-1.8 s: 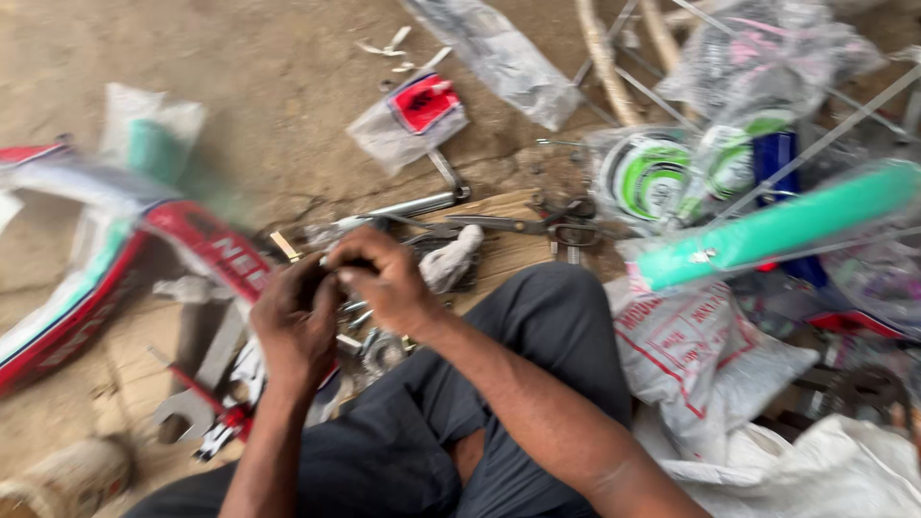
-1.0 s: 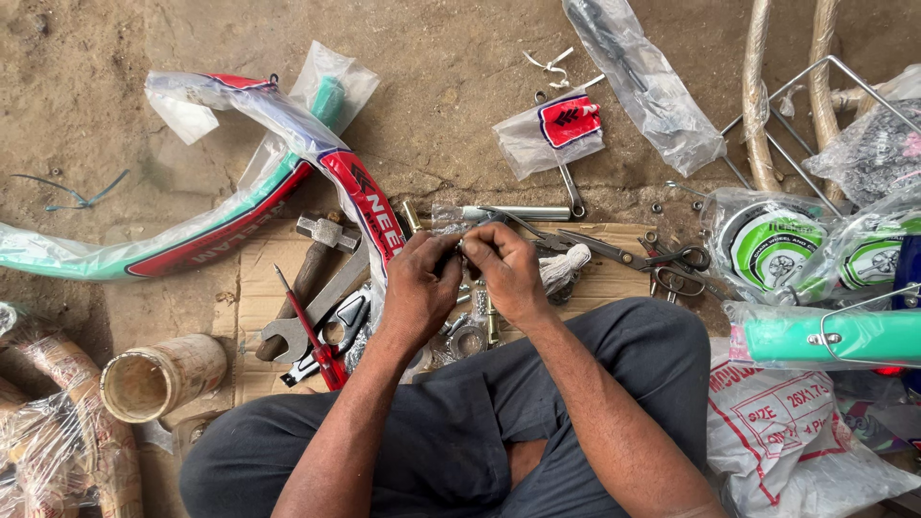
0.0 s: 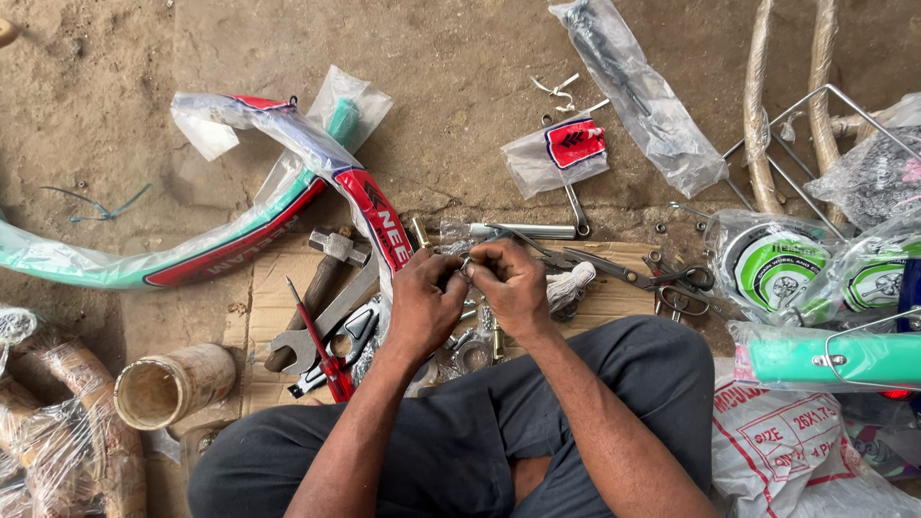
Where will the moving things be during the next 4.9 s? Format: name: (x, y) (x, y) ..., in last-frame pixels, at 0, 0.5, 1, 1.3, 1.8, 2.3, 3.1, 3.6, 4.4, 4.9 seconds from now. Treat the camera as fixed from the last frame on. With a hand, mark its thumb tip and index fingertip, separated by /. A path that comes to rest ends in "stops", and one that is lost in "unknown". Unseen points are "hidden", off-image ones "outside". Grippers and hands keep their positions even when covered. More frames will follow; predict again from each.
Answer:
right hand: (471, 266)/(472, 255) (472, 267)/(471, 243) (470, 270)/(465, 265) (474, 267)/(466, 262) (463, 274)/(462, 273) (463, 284)/(457, 280) (467, 274)/(465, 275) (466, 277)/(469, 276) (473, 272)/(477, 273) (474, 274)/(472, 289)

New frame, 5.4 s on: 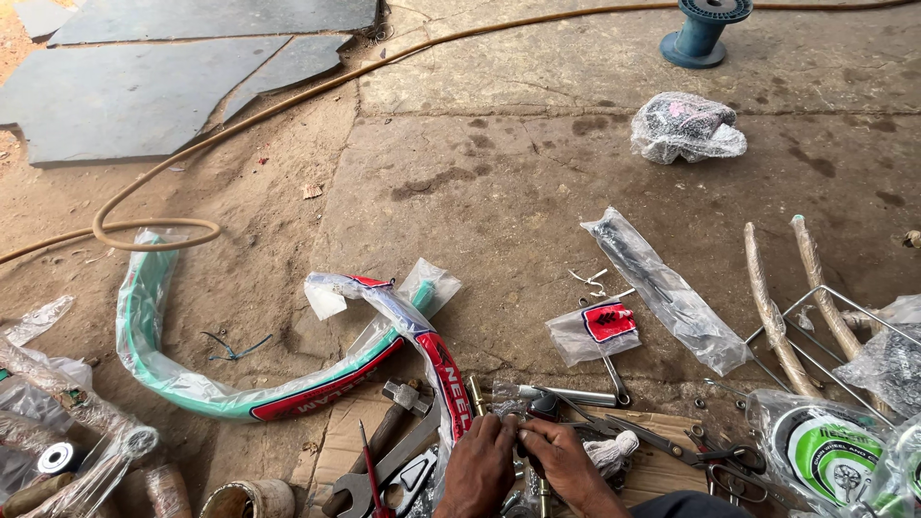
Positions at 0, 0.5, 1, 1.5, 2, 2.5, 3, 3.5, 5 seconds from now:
plastic-wrapped mudguard with red NEELAM label: (435, 350) (435, 350) (435, 350) (435, 350) (435, 350) (435, 350) (435, 350) (435, 350) (439, 311)
small metal bolt with nut: hidden hidden (518, 433) (518, 436) (517, 422) (522, 435) (517, 429) (490, 442) hidden
left hand: (508, 445)/(510, 417) (508, 447)/(512, 418) (509, 448)/(514, 419) (508, 444)/(515, 418) (508, 440)/(512, 414) (522, 444)/(524, 418) (509, 426)/(516, 431) (422, 406)/(429, 413) (423, 391)/(421, 409)
right hand: (519, 435)/(511, 438) (522, 435)/(519, 440) (518, 438)/(520, 439) (519, 443)/(522, 437) (518, 436)/(522, 428) (531, 427)/(536, 425) (518, 444)/(526, 438) (493, 456)/(494, 441) (482, 457)/(485, 447)

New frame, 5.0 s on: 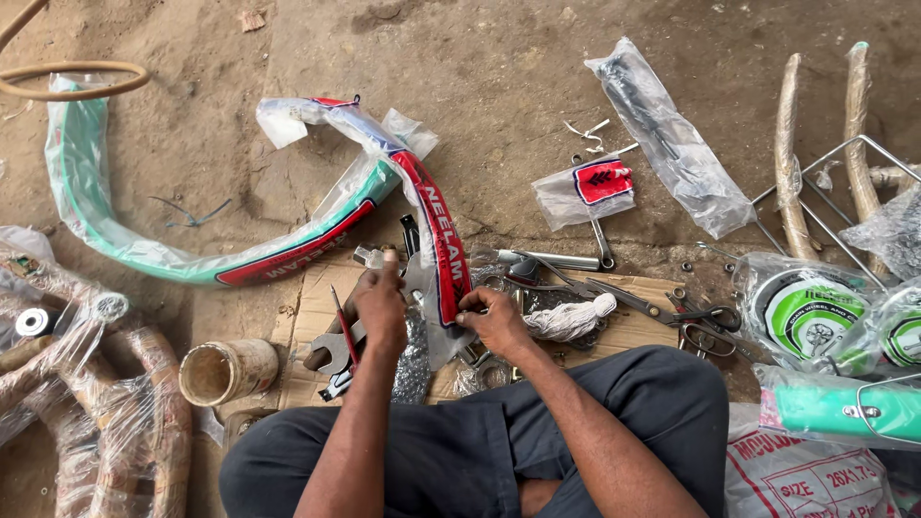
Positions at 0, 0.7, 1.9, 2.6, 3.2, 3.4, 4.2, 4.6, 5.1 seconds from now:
plastic-wrapped mudguard with red NEELAM label: (413, 171) (391, 150) (365, 196) (379, 186) stops
left hand: (397, 256)/(397, 274) (454, 291)/(450, 273) (475, 317)/(471, 308) (482, 308)/(476, 301) (488, 308)/(481, 296) (490, 308)/(483, 299) (483, 304)/(475, 295) (483, 302)/(477, 292) (482, 310)/(478, 296)
right hand: (461, 318)/(464, 309) (484, 279)/(482, 273) (486, 288)/(482, 285) (483, 292)/(477, 288) (489, 292)/(483, 288) (489, 295)/(483, 293) (486, 288)/(486, 280) (482, 288)/(478, 284) (486, 291)/(481, 291)

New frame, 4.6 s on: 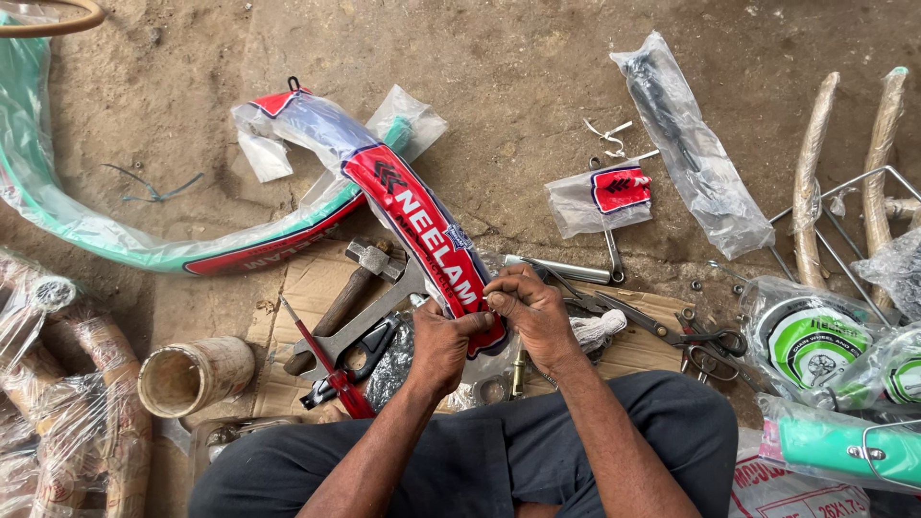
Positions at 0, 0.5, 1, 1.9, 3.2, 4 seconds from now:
plastic-wrapped mudguard with red NEELAM label: (387, 177) (387, 182) (323, 227) (368, 219) (331, 247) (445, 175)
left hand: (489, 315)/(482, 302) (489, 324)/(483, 307) (443, 360)/(435, 323) (461, 314)/(456, 304) (409, 301)/(416, 286) (458, 329)/(458, 323)
right hand: (489, 299)/(485, 294) (493, 302)/(486, 301) (484, 323)/(476, 327) (473, 318)/(470, 316) (471, 322)/(466, 317) (505, 286)/(501, 279)

